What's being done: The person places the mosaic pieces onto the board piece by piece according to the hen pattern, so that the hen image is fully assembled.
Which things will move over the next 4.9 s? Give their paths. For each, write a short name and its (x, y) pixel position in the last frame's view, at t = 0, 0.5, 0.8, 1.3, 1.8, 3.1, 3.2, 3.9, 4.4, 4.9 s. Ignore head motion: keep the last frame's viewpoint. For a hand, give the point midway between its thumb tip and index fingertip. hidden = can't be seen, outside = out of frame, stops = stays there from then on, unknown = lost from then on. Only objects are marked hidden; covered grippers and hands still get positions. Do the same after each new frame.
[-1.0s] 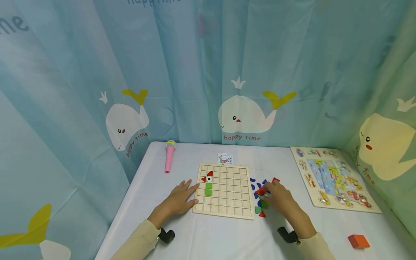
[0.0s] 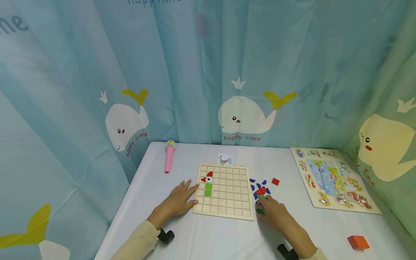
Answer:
dark green quarter-circle piece: (259, 210) (259, 209) (259, 206) (234, 200) (206, 200) stops
right hand: (265, 212) (266, 212) (265, 209) (240, 203) (214, 203) (215, 203) (214, 202) (216, 201) (245, 197) (273, 197)

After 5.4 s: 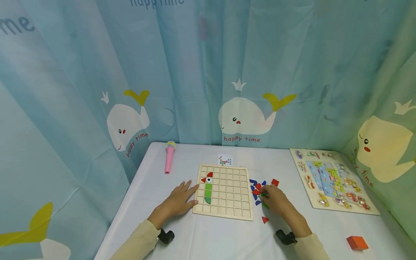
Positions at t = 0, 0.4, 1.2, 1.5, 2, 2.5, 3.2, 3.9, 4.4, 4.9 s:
light green square piece: (266, 205) (266, 203) (269, 204) (265, 206) (262, 202) (236, 196) (215, 199) stops
right hand: (269, 196) (274, 203) (276, 207) (272, 209) (271, 204) (244, 198) (223, 201) (222, 204) (240, 199) (272, 199)

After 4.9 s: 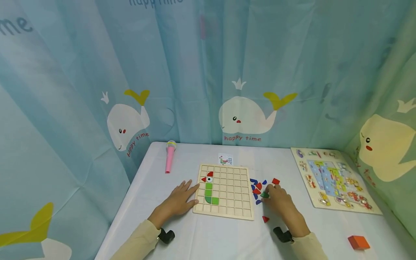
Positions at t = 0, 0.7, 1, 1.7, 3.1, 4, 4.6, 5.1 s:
dark green quarter-circle piece: (265, 195) (266, 195) (254, 193) (226, 200) (222, 201) stops
right hand: (272, 198) (269, 197) (259, 195) (232, 202) (231, 204) (261, 191) (266, 195) (265, 195)

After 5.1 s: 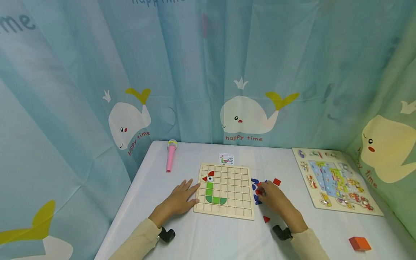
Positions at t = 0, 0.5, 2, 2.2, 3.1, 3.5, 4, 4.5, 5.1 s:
red quarter-circle piece: (259, 190) (252, 188) (217, 190) stops
right hand: (266, 195) (260, 192) (224, 194) (223, 193) (223, 193) (225, 194) (255, 183) (284, 184) (278, 183)

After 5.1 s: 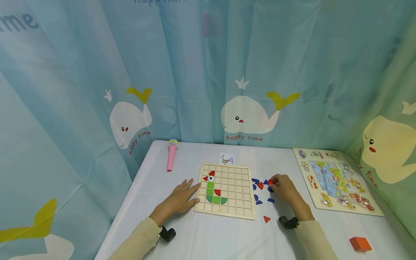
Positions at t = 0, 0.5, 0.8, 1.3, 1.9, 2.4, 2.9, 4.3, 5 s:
red square piece: (271, 182) (248, 180) (231, 187) (226, 192) stops
red quarter-circle piece: (261, 185) (261, 185) (261, 185) (261, 185) (261, 185) hidden hidden (245, 190) (232, 193)
right hand: (278, 184) (256, 181) (238, 189) (233, 195) (233, 195) (250, 184) (267, 186) (251, 193) (238, 196)

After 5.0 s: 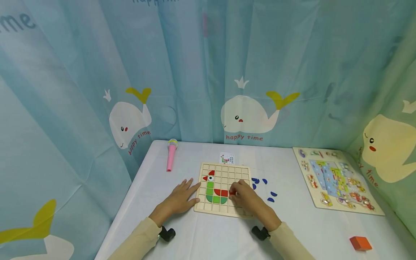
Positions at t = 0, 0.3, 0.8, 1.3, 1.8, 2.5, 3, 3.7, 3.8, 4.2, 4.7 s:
red triangle piece: (266, 218) (266, 218) (266, 218) (266, 218) (266, 219) (266, 215) (266, 215) (263, 211) (259, 208) (236, 204) (217, 206)
right hand: (238, 196) (239, 197) (240, 196) (252, 193) (273, 212) (274, 216) (274, 216) (271, 211) (268, 209) (246, 205) (227, 208)

